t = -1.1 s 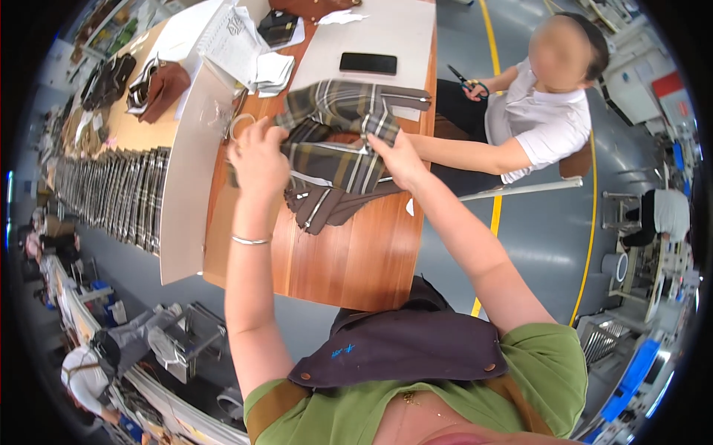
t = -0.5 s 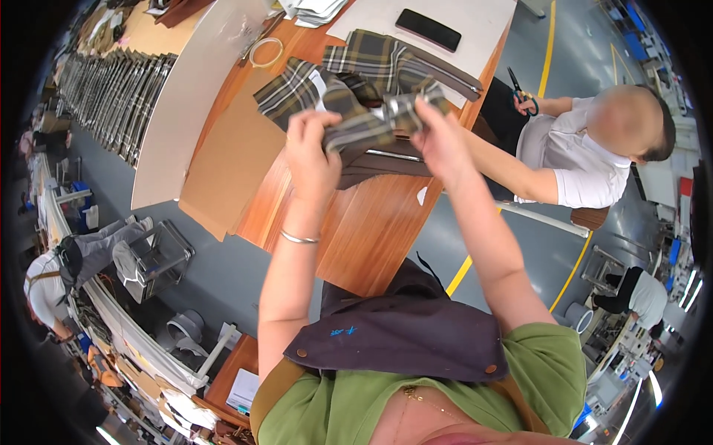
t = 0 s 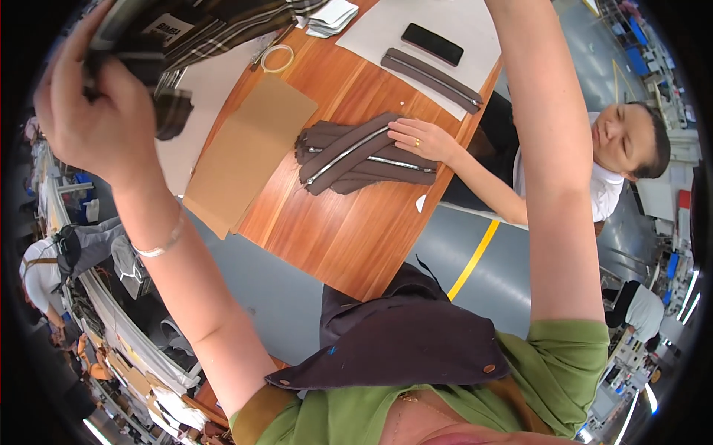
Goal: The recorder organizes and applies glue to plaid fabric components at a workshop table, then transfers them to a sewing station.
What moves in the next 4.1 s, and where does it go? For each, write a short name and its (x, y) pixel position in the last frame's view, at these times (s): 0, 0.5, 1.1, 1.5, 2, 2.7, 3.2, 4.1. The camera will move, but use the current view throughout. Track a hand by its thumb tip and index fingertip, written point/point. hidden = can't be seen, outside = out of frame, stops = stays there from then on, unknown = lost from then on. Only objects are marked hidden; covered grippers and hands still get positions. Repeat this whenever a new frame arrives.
plaid fabric panel with zipper: (195, 33) (384, 76) (388, 83) stops
left hand: (91, 69)/(109, 2) (385, 142)/(393, 128) (404, 157)/(402, 136) (418, 131)/(425, 117) (427, 131)/(433, 117) (422, 138)/(435, 120) (424, 136)/(437, 119) (367, 233)/(378, 221)

